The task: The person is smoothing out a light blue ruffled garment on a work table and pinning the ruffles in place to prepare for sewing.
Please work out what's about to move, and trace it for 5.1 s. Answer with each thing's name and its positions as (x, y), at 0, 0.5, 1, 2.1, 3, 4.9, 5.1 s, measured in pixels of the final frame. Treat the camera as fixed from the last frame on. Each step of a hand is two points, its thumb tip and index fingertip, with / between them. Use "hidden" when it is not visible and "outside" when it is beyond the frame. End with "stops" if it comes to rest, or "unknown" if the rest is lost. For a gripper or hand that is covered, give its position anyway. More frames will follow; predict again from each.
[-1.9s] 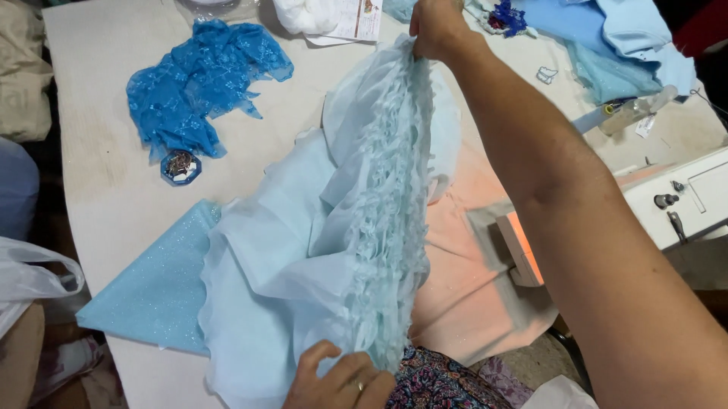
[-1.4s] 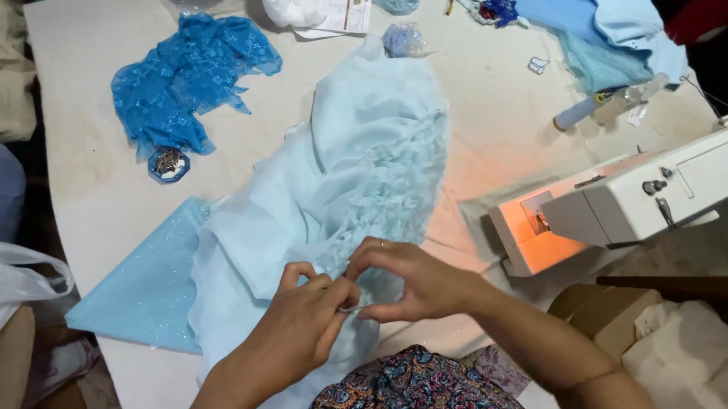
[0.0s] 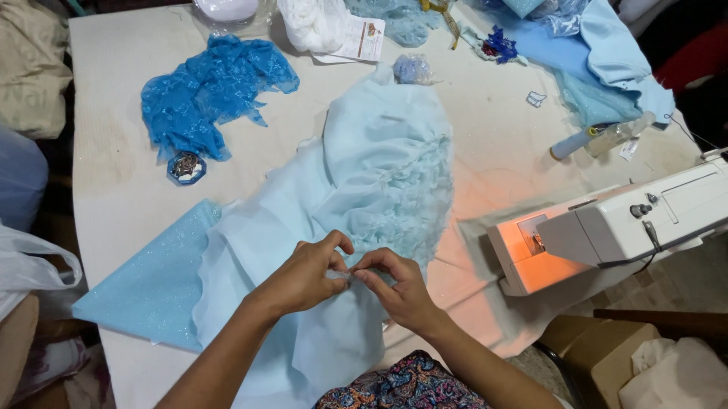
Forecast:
light blue ruffled garment: (336, 227) (335, 227) (336, 226) (337, 225) (341, 222) (348, 214) (348, 215)
left hand: (342, 288)/(350, 258) (338, 286)/(347, 257) (344, 286)/(345, 264) (333, 315)/(345, 286) (337, 305)/(338, 303) (358, 330)/(347, 327) (362, 330)/(348, 326)
right hand: (359, 271)/(360, 266) (354, 276)/(355, 270) (354, 281)/(351, 278) (370, 287)/(364, 281) (351, 311)/(354, 306) unknown

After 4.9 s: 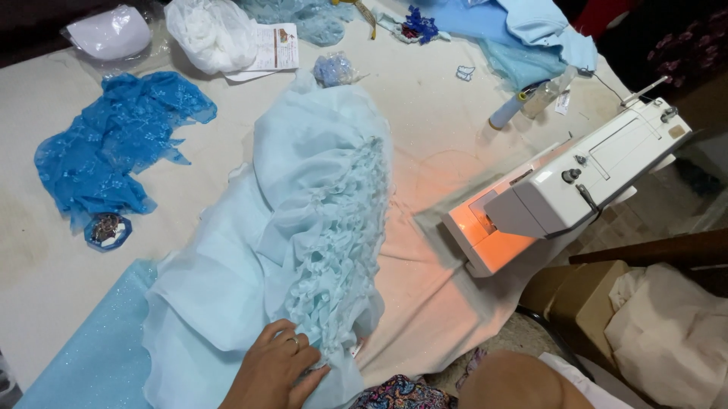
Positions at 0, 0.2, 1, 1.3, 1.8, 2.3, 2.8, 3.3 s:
light blue ruffled garment: (290, 244) (289, 247) (278, 245) (274, 247) (270, 251) (272, 252) (274, 257) (276, 259)
left hand: (326, 366)/(313, 365) (328, 367)/(313, 366) (227, 392)/(215, 388) (226, 397)/(214, 400) (226, 402)/(218, 406) outside outside outside

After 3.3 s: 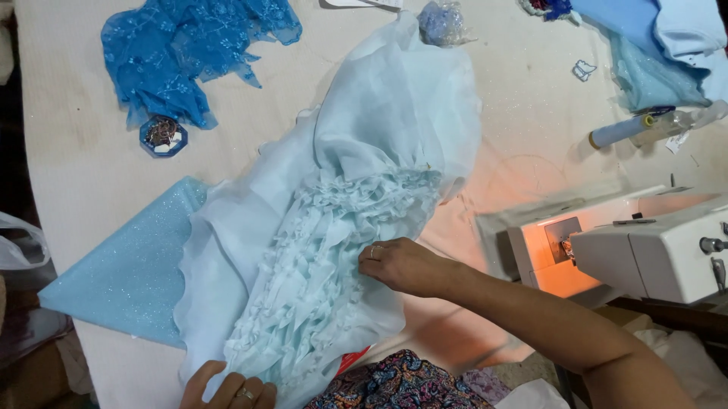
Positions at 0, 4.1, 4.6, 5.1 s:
light blue ruffled garment: (330, 227) (315, 230) (334, 224) (366, 200)
left hand: (260, 386)/(253, 407) outside (306, 394)/(280, 405) (390, 241)/(398, 244)
right hand: (371, 269)/(365, 271) (394, 286)/(390, 289) (416, 316)/(411, 321) (422, 351)/(424, 342)

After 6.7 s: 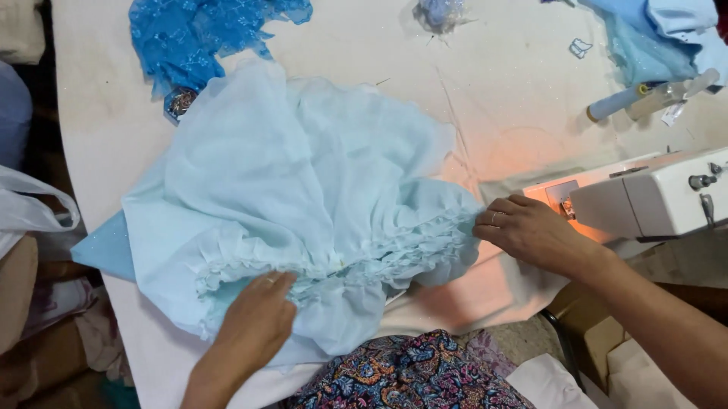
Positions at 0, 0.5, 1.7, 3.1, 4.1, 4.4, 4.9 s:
light blue ruffled garment: (296, 216) (298, 215) (296, 211) (328, 210) (297, 221) (286, 220) (292, 218)
left hand: (290, 303)/(293, 276) (368, 324)/(363, 302) (351, 261)/(350, 258) (227, 296)/(230, 298) (253, 248)/(251, 248) (261, 259)/(265, 255) (288, 242)/(285, 241)
right hand: (486, 231)/(480, 232) (487, 235)/(484, 239) (494, 227)/(486, 232) (616, 229)/(592, 212) (486, 176)/(486, 184) (450, 191)/(456, 202) (450, 196)/(459, 200)

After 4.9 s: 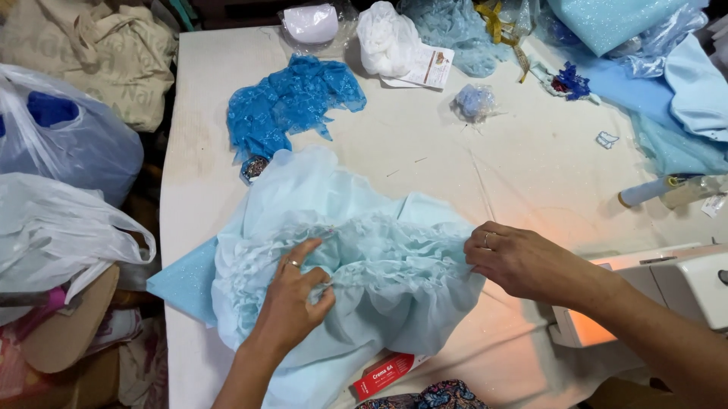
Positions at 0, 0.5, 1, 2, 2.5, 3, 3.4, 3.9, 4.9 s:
light blue ruffled garment: (336, 270) (334, 268) (327, 266) (320, 279) (309, 300) (318, 286) (318, 290) stops
left hand: (329, 291)/(326, 290) (337, 271)/(331, 269) (345, 284)/(343, 282) (319, 406)/outside outside/(211, 407) unknown
right hand: (474, 264)/(482, 269) (472, 259)/(474, 257) (426, 273)/(436, 269) (339, 280)/(346, 280) (385, 311)/(388, 309) (426, 334)/(441, 330) (412, 370)/(410, 375) (421, 378)/(414, 378) (413, 381)/(420, 376)

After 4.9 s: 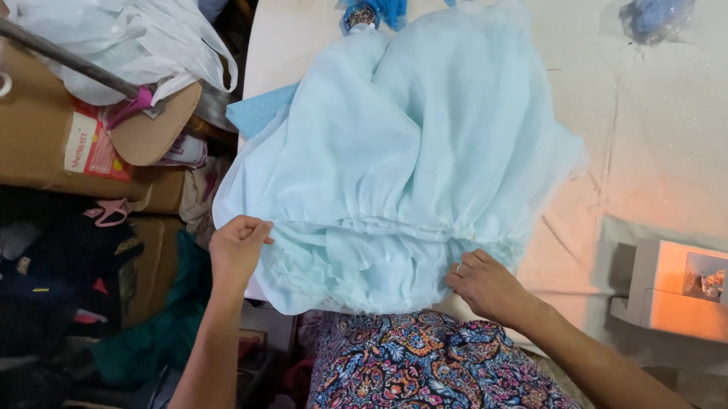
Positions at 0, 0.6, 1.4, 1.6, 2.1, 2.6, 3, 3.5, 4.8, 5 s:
light blue ruffled garment: (392, 170) (397, 175) (398, 167) (399, 171) (397, 173) (400, 170) (398, 174) (407, 164) (413, 156) (414, 148)
left hand: (268, 227)/(270, 232) (336, 286)/(341, 282) (275, 246)/(292, 251) (271, 256)/(288, 244) (304, 250)/(256, 218) (306, 251)/(257, 217) (271, 251)/(263, 256) (387, 235)/(399, 216) (353, 165)/(368, 150) (448, 246)/(452, 214)
right hand: (452, 289)/(460, 287) (460, 283)/(458, 282) (451, 293)/(456, 290) (453, 295)/(457, 293) (457, 315)/(452, 316) (458, 309)/(451, 315) (461, 308)/(457, 312) (481, 306)/(480, 310) (622, 198)/(609, 209) (622, 200)/(609, 210)

